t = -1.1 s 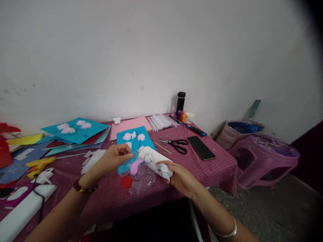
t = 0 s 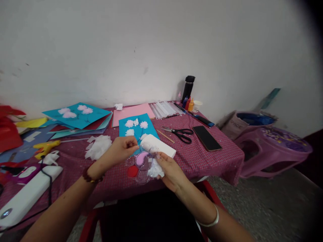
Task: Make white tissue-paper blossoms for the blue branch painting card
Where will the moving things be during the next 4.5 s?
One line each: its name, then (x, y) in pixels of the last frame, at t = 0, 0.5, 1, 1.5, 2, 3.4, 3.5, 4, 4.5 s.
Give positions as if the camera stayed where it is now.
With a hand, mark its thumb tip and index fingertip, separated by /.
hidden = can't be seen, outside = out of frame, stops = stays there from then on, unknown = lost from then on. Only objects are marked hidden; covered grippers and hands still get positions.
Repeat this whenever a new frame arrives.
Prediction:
clear plastic paint palette: (143, 165) (145, 164) (146, 159) (158, 138) (170, 129) (180, 122) stops
crumpled white wiping tissue: (155, 169) (171, 165) (179, 153) (180, 129) (187, 117) (183, 119) (178, 120) (154, 136) (148, 135)
left hand: (138, 147)/(134, 151) (135, 148)/(132, 151) (142, 139)/(139, 143) (156, 122)/(153, 124) (168, 116)/(166, 118) (169, 104)/(180, 115) (167, 108)/(177, 116) (155, 148)/(157, 136) (153, 134)/(157, 131)
right hand: (155, 155)/(152, 155) (170, 166)/(169, 156) (177, 150)/(177, 150) (179, 130)/(176, 128) (187, 117)/(185, 117) (184, 117)/(184, 114) (178, 119)/(178, 115) (152, 126)/(152, 132) (154, 126)/(146, 132)

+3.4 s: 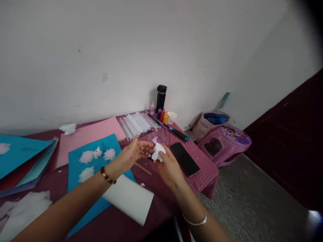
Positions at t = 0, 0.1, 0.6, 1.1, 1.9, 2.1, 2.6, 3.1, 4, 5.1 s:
crumpled white wiping tissue: (158, 152) (152, 156) (120, 192) (110, 197) (89, 193) (84, 192) (93, 200) (91, 194) hidden (58, 139)
small paint-stained tissue wad: (97, 153) (97, 153) (97, 153) (97, 153) (97, 153) (97, 153) (97, 153) (97, 153) (97, 153) (82, 128)
left hand: (138, 136)/(153, 146) (135, 146)/(149, 149) (120, 225)/(122, 196) (117, 194)/(125, 178) (113, 210)/(115, 189) (90, 182)/(100, 187) (87, 188)/(97, 186) (86, 185)/(93, 181) (59, 127)/(65, 126) (47, 164)/(52, 164)
right hand: (158, 152)/(158, 145) (150, 156)/(151, 148) (115, 176)/(114, 191) (113, 196)/(98, 210) (114, 178)/(99, 186) (96, 200)/(81, 199) (91, 213)/(83, 194) (91, 186)/(88, 188) (108, 149)/(104, 149) (83, 127)/(82, 125)

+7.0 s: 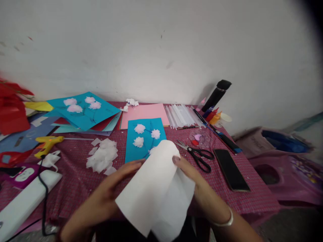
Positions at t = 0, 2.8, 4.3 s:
flattened white tissue roll: (149, 185) (135, 94) (135, 93)
white tissue sheet: (174, 205) (182, 137) (127, 148)
blue card with branch and four blossoms: (145, 140) (145, 140) (149, 146)
left hand: (131, 186)/(136, 162) (137, 95)/(133, 88) (124, 143)/(126, 141)
right hand: (170, 160)/(158, 156) (191, 128)/(190, 137) (170, 159)/(169, 157)

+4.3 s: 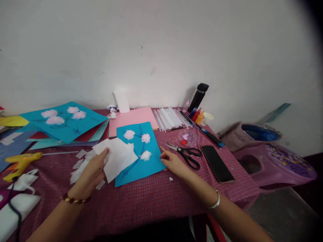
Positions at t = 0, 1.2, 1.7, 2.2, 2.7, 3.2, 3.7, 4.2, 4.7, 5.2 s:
white tissue sheet: (116, 157) hidden (119, 162) (113, 165) (127, 160) (157, 163) (155, 166) (155, 163) (153, 166) (153, 167)
thin wooden stick: (164, 149) (180, 154) (167, 154) (117, 104) (152, 135) (169, 140) (167, 144) (164, 148) (161, 152) (161, 152)
right hand: (161, 162)/(160, 160) (182, 164)/(179, 161) (166, 160)/(165, 162) (118, 110)/(118, 110) (143, 144)/(146, 148) (162, 147)/(162, 145) (158, 153)/(159, 144) (155, 159)/(158, 158) (153, 161)/(155, 160) (153, 163)/(156, 161)

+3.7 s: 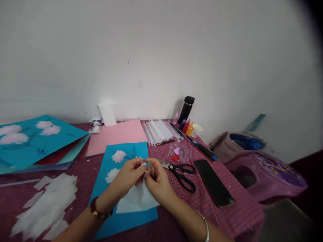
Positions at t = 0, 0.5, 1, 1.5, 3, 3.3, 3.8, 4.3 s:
white tissue sheet: (138, 195) (137, 191) (135, 196) (134, 197) (138, 201) (138, 206) stops
thin wooden stick: (154, 162) (150, 168) (146, 173) (146, 173) (147, 175) (145, 176) (143, 178) (141, 177)
left hand: (146, 167)/(144, 172) (137, 186)/(137, 187) (133, 189)/(135, 193) (134, 188)/(132, 194) (135, 195)/(136, 202) (136, 196)/(137, 207) (136, 194)/(135, 200) (137, 197)/(138, 208)
right hand: (142, 175)/(144, 163) (138, 185)/(142, 183) (135, 188)/(139, 185) (135, 191)/(139, 187) (137, 192)/(139, 190) (137, 193)/(139, 193) (137, 196)/(138, 193) (134, 198)/(139, 194)

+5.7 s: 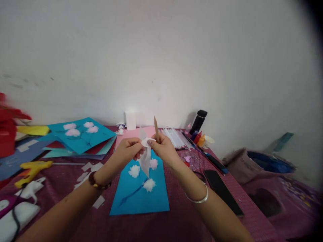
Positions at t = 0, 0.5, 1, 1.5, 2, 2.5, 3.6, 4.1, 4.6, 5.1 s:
thin wooden stick: (156, 129) (149, 137) (151, 137) (154, 139) (151, 143) (151, 141) (152, 139) (153, 139) (157, 138) (158, 138)
left hand: (142, 147)/(143, 152) (140, 147)/(140, 152) (145, 142)/(142, 146) (144, 149)/(142, 145) (143, 142)/(144, 148) (145, 148)/(143, 152) (141, 148)/(137, 153) (142, 152)/(140, 153) (138, 144)/(133, 150) (143, 144)/(142, 148)
right hand: (148, 142)/(153, 143) (142, 147)/(146, 147) (145, 148)/(148, 147) (150, 150)/(152, 148) (149, 153)/(151, 151) (148, 151)/(147, 149) (150, 148)/(152, 149) (150, 148)/(152, 149) (153, 144)/(156, 147) (154, 144)/(155, 144)

